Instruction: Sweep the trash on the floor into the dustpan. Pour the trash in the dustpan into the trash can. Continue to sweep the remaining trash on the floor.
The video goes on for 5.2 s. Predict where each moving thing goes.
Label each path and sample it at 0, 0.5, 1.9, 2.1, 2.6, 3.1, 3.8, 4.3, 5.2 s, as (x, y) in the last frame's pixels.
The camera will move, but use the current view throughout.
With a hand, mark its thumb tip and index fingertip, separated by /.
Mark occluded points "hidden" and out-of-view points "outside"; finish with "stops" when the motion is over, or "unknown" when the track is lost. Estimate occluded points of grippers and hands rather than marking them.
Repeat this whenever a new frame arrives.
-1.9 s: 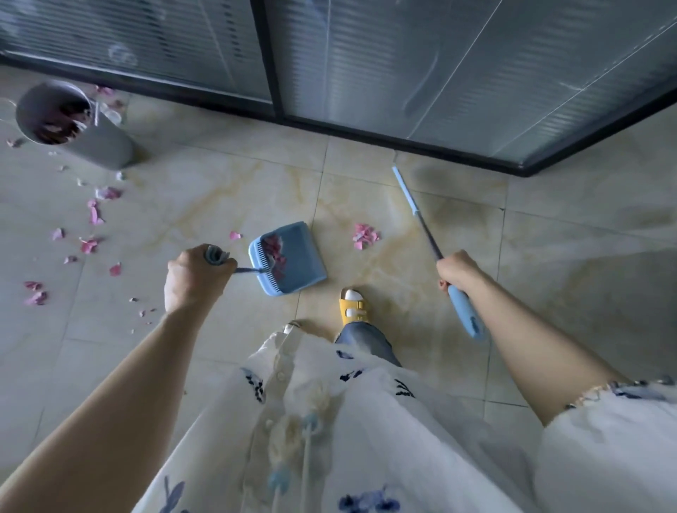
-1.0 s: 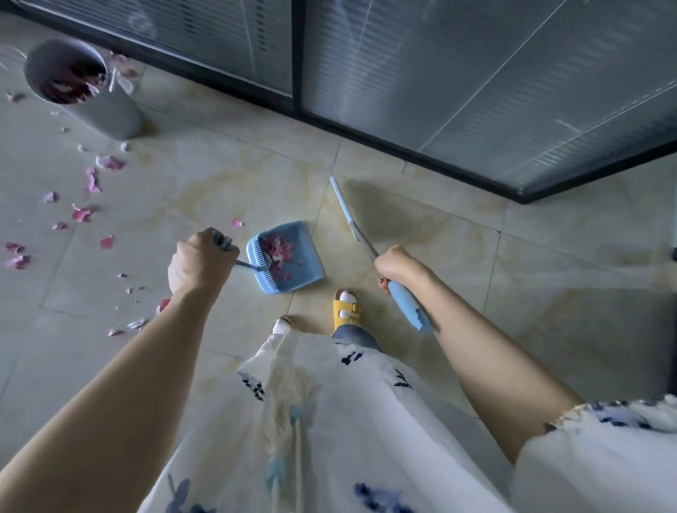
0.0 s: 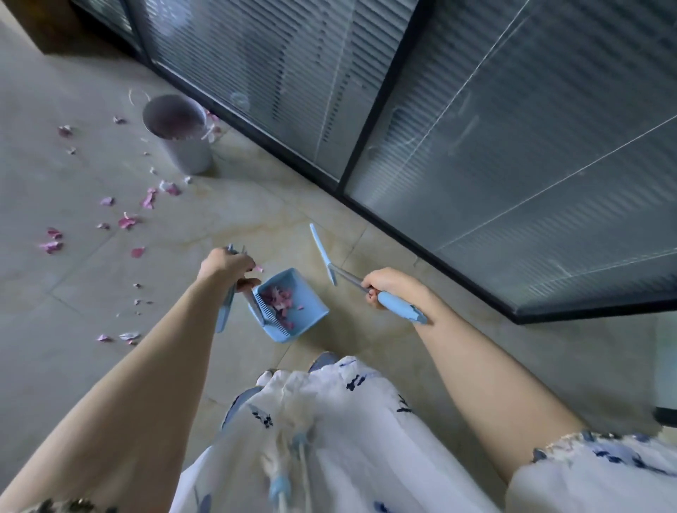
blue long-handled dustpan: (288, 305) (254, 238) outside outside outside outside (84, 28) (66, 185) outside
blue broom with metal handle: (349, 277) (324, 215) (272, 114) (274, 113) (268, 108) (267, 128) (274, 150) (270, 215) (63, 386)
pile of pink paper scraps: (279, 301) (233, 253) (164, 102) (180, 116) (180, 116) (180, 116) (180, 116) (180, 116) hidden
left hand: (251, 269)/(246, 266) (216, 205)/(207, 204) (144, 68)/(146, 63) (150, 73)/(151, 69) (139, 81)/(144, 60) (152, 135)/(153, 112) (102, 96)/(93, 96) (63, 220)/(61, 231) outside
right hand: (368, 288)/(368, 291) (350, 209)/(350, 207) (300, 118)/(295, 113) (302, 117)/(298, 113) (293, 109)/(291, 106) (292, 131)/(292, 131) (294, 160)/(294, 159) (301, 226)/(301, 226) (128, 336)/(131, 340)

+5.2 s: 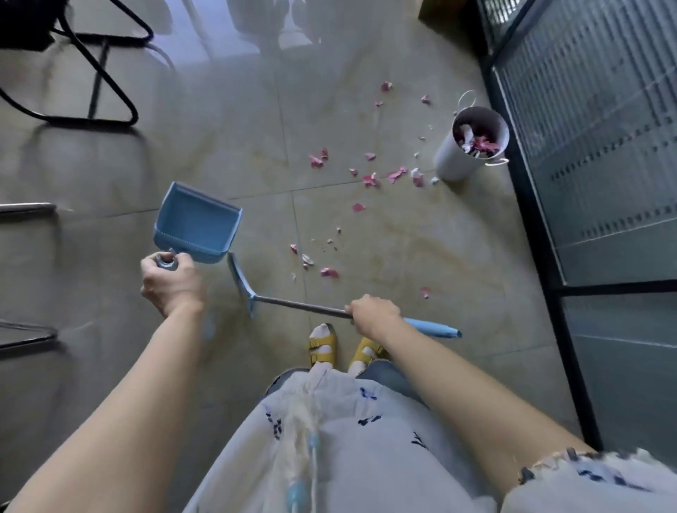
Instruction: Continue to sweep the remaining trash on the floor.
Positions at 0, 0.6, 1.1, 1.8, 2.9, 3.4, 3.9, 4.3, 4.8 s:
blue long-handled dustpan: (197, 223) (256, 217) (355, 199) (335, 196) (273, 46) (289, 63) (352, 109) (391, 144) (415, 166)
blue broom with metal handle: (301, 306) (387, 291) (474, 305) (424, 267) (324, 142) (381, 193) (452, 252) (446, 234) (448, 293)
pile of pink and white paper scraps: (314, 264) (390, 282) (430, 291) (428, 280) (428, 280) (428, 280) (453, 232) (471, 222) (496, 234)
left hand: (175, 258)/(167, 256) (231, 245)/(226, 242) (313, 215)/(306, 219) (309, 218)/(299, 221) (249, 86)/(242, 87) (268, 81)/(260, 86) (324, 120)/(318, 120) (344, 149)/(341, 150) (377, 172)/(374, 171)
right hand: (361, 312)/(354, 310) (440, 330)/(434, 326) (529, 361)/(522, 363) (459, 306)/(457, 300) (356, 176)/(353, 178) (412, 228)/(413, 230) (476, 309)/(475, 313) (450, 273)/(450, 282) (440, 346)/(432, 347)

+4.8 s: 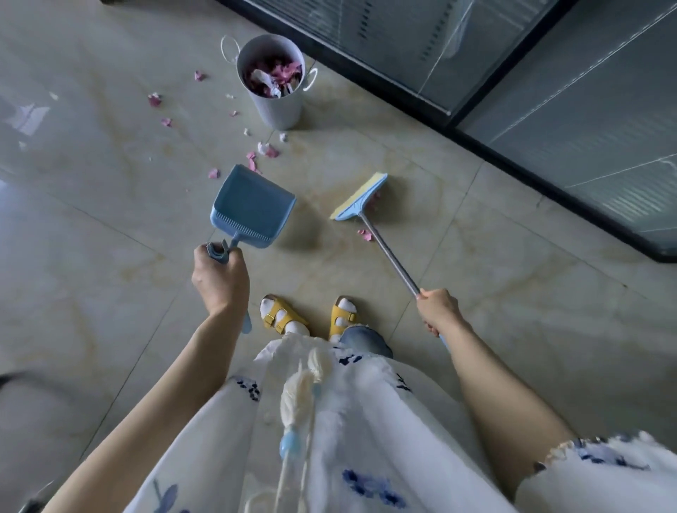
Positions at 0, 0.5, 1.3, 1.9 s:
blue long-handled dustpan: (252, 207) (283, 202) (291, 229) (265, 246)
blue broom with metal handle: (386, 249) (421, 176) (420, 272) (319, 273)
pile of pink and white paper scraps: (372, 203) (392, 224) (392, 224) (245, 244)
left hand: (228, 250)/(225, 249) (243, 250)/(238, 250) (215, 232)/(215, 229) (222, 241)/(220, 240)
right hand: (421, 297)/(416, 299) (439, 230)/(442, 212) (434, 320)/(435, 306) (335, 306)/(331, 311)

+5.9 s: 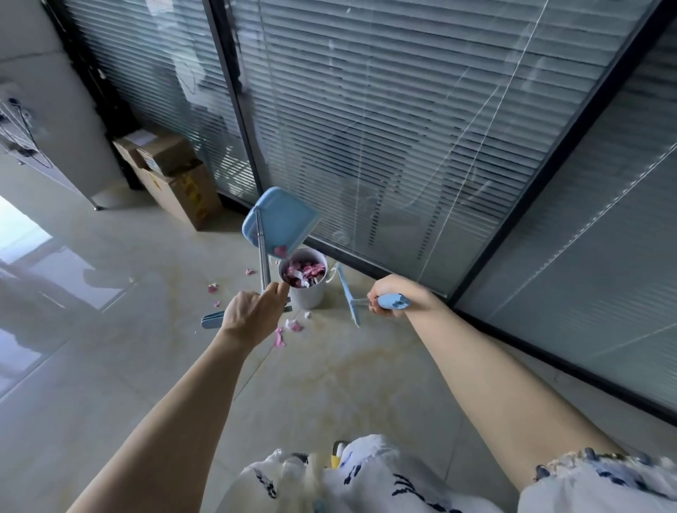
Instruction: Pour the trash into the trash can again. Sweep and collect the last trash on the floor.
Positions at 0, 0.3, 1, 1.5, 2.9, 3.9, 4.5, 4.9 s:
blue long-handled dustpan: hidden (277, 218) (268, 217) (178, 231) (173, 169) (208, 168) (211, 172) (206, 168)
blue broom with metal handle: (361, 301) (358, 309) (356, 328) (288, 304) (253, 181) (297, 214) (291, 205) (270, 196)
right hand: (370, 299)/(370, 294) (372, 305)/(371, 307) (369, 316)/(368, 319) (309, 299)/(306, 299) (258, 196)/(257, 193) (313, 219)/(321, 227) (306, 213)/(310, 219) (280, 208)/(285, 213)

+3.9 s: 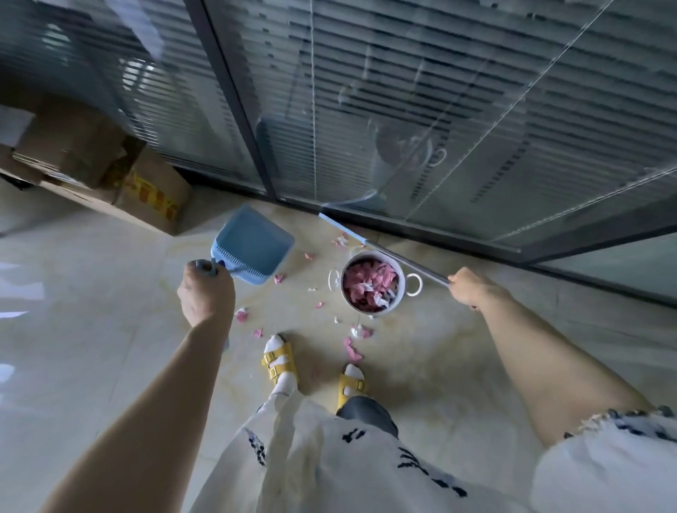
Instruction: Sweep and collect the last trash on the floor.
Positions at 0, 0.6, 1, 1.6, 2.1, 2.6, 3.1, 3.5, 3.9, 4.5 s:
blue long-handled dustpan: (252, 246) (258, 251) (246, 246) (202, 253) (168, 268) (161, 259) (168, 253) (179, 262) (184, 258) (193, 258)
blue broom with metal handle: (404, 261) (396, 255) (359, 249) (354, 240) (331, 263) (308, 263) (356, 253) (342, 264) (347, 254) (359, 239)
pile of pink and white paper scraps: (341, 242) (341, 242) (329, 243) (302, 262) stops
left hand: (213, 264)/(209, 268) (224, 267)/(219, 272) (209, 263)/(204, 270) (165, 276)/(164, 280) (136, 288)/(138, 292) (118, 289)/(117, 293) (123, 284)/(123, 287) (137, 283)/(135, 288) (134, 287)/(135, 292) (150, 278)/(150, 287)
right hand: (451, 282)/(454, 282) (444, 280)/(440, 278) (398, 281)/(399, 278) (393, 268)/(391, 263) (389, 284)/(381, 288) (342, 290)/(344, 297) (402, 280)/(404, 277) (395, 289)/(397, 300) (391, 282)/(395, 280) (406, 265)/(405, 259)

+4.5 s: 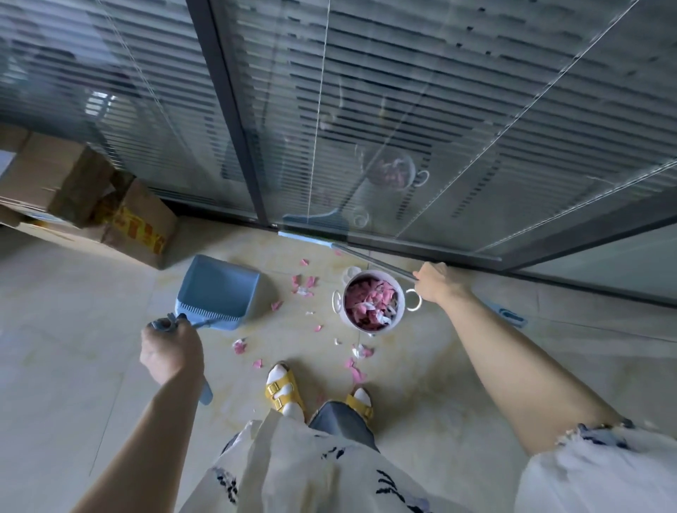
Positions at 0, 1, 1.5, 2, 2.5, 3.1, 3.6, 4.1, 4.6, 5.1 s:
blue long-handled dustpan: (217, 293) (235, 270) (176, 299) (172, 472) outside outside outside outside outside (315, 508)
blue broom with metal handle: (371, 260) (336, 277) (325, 305) (348, 435) (289, 467) outside outside outside outside (429, 481)
pile of pink and white paper scraps: (305, 285) (305, 285) (305, 285) (302, 379) (282, 490) (319, 501) (358, 509) (377, 489) (449, 482) (438, 483)
left hand: (177, 318)/(174, 327) (192, 300)/(188, 308) (144, 338)/(145, 340) outside outside outside outside outside outside outside
right hand: (421, 282)/(417, 276) (369, 300)/(370, 294) (363, 340)/(360, 331) (392, 474)/(391, 454) outside outside outside outside outside outside

